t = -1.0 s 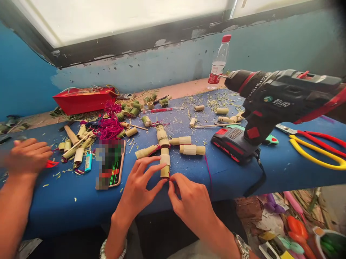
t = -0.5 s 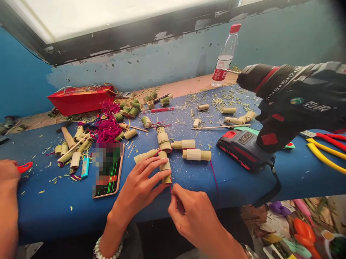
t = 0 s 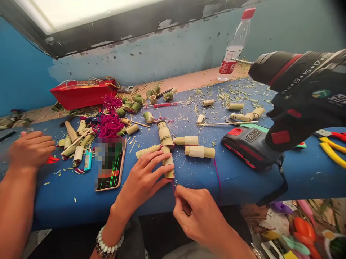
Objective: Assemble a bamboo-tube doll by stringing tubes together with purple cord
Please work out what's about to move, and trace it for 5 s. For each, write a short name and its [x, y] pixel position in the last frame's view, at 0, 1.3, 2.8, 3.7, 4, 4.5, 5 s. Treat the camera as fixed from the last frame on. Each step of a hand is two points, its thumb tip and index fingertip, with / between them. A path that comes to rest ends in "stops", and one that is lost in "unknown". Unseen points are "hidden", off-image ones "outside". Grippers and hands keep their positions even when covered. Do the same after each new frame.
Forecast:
purple cord: [175, 184] [175, 189] [175, 198] [179, 189] [179, 190] [179, 192] [179, 193]
left hand: [169, 177]/[173, 167] [169, 176]/[180, 171] stops
right hand: [180, 199]/[183, 208] [178, 202]/[183, 219] [171, 224]/[187, 241] [183, 194]/[183, 207] [183, 197]/[184, 210] [183, 201]/[184, 214] [183, 202]/[181, 212]

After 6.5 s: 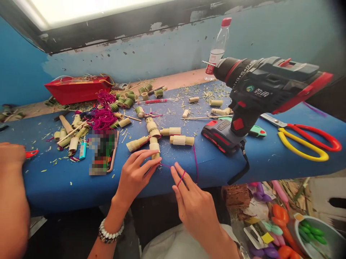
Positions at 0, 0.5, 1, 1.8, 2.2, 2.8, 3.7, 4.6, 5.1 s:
purple cord: [179, 178] [165, 173] [162, 173] [164, 175] [164, 175] [169, 182] [166, 180] [176, 198] [180, 191]
left hand: [156, 163]/[162, 159] [158, 161]/[163, 151] [158, 161]/[163, 155] [164, 169]/[160, 174] [163, 172]/[161, 177] [167, 160]/[161, 132] [167, 160]/[162, 132] [167, 162]/[162, 132] [169, 163]/[163, 131]
right hand: [176, 188]/[170, 170] [170, 180]/[163, 176] [168, 183]/[162, 177] [167, 187]/[161, 174] [167, 189]/[161, 175] [167, 188]/[160, 173] [169, 189]/[163, 174] [198, 238]/[205, 256] unknown

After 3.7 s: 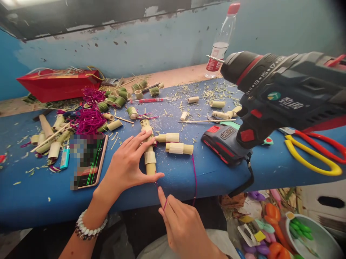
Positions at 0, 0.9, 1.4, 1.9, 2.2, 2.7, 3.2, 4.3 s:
sleeved bamboo tube: [180, 148] [180, 148] [180, 148] [180, 148] [177, 149] [175, 157] [172, 159] [177, 167]
purple cord: [161, 193] [172, 212] [176, 207] [182, 201] [176, 197] [158, 189] [180, 184] [182, 202]
left hand: [162, 172]/[157, 139] [162, 174]/[156, 140] [164, 177]/[158, 138] [165, 180]/[163, 154] [160, 197]/[169, 197] [169, 206]/[178, 205] [176, 178]/[181, 163] [180, 180]/[187, 170]
right hand: [163, 208]/[157, 189] outside unknown

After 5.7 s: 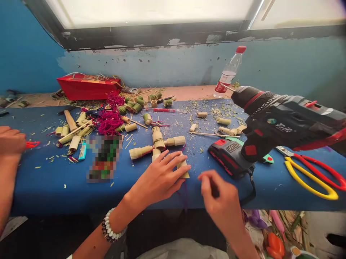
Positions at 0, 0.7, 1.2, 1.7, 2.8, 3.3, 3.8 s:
sleeved bamboo tube: [183, 167] [181, 161] [181, 161] [175, 158] [181, 157] [182, 159] [187, 168]
purple cord: [184, 196] [184, 196] [184, 196] [184, 196] [190, 196] [190, 191] [189, 186]
left hand: [184, 178]/[191, 168] [169, 167]/[178, 156] [142, 156]/[148, 149] [155, 170]/[159, 161] [189, 184]/[194, 186] [175, 160]/[182, 153] [175, 169]/[192, 168]
right hand: [199, 172]/[196, 177] [189, 182]/[190, 190] [182, 144]/[184, 138] [175, 160]/[171, 154] [199, 207]/[196, 222] [201, 191]/[197, 194] [197, 160]/[187, 161]

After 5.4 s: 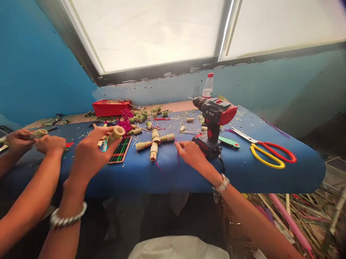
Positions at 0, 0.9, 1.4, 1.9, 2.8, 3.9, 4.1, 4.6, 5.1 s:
black and red cordless drill: [214, 117] [200, 124] [193, 127] [186, 129] [186, 133] stops

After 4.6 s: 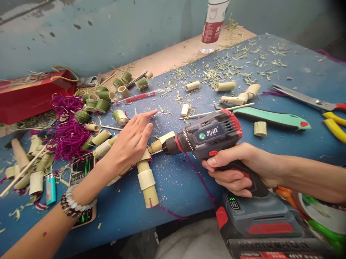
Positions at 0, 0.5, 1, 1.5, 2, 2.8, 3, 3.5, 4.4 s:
black and red cordless drill: [217, 142] [216, 144] [212, 146] [212, 145] [210, 145] [211, 146] [211, 146] [209, 147] [211, 149]
left hand: [152, 124]/[158, 113] [151, 124]/[157, 113] [152, 125]/[157, 113] [152, 127]/[157, 112] [152, 126]/[157, 111] [151, 128]/[158, 113] [152, 130]/[160, 122] [152, 130]/[161, 119] [150, 132]/[160, 126]
right hand: [208, 165]/[222, 171] [206, 166]/[221, 172] [204, 168]/[214, 174] [205, 169]/[215, 173] [205, 169]/[214, 173] [199, 170]/[220, 179] [200, 170]/[209, 180] [200, 171]/[211, 179] [200, 171]/[208, 181]

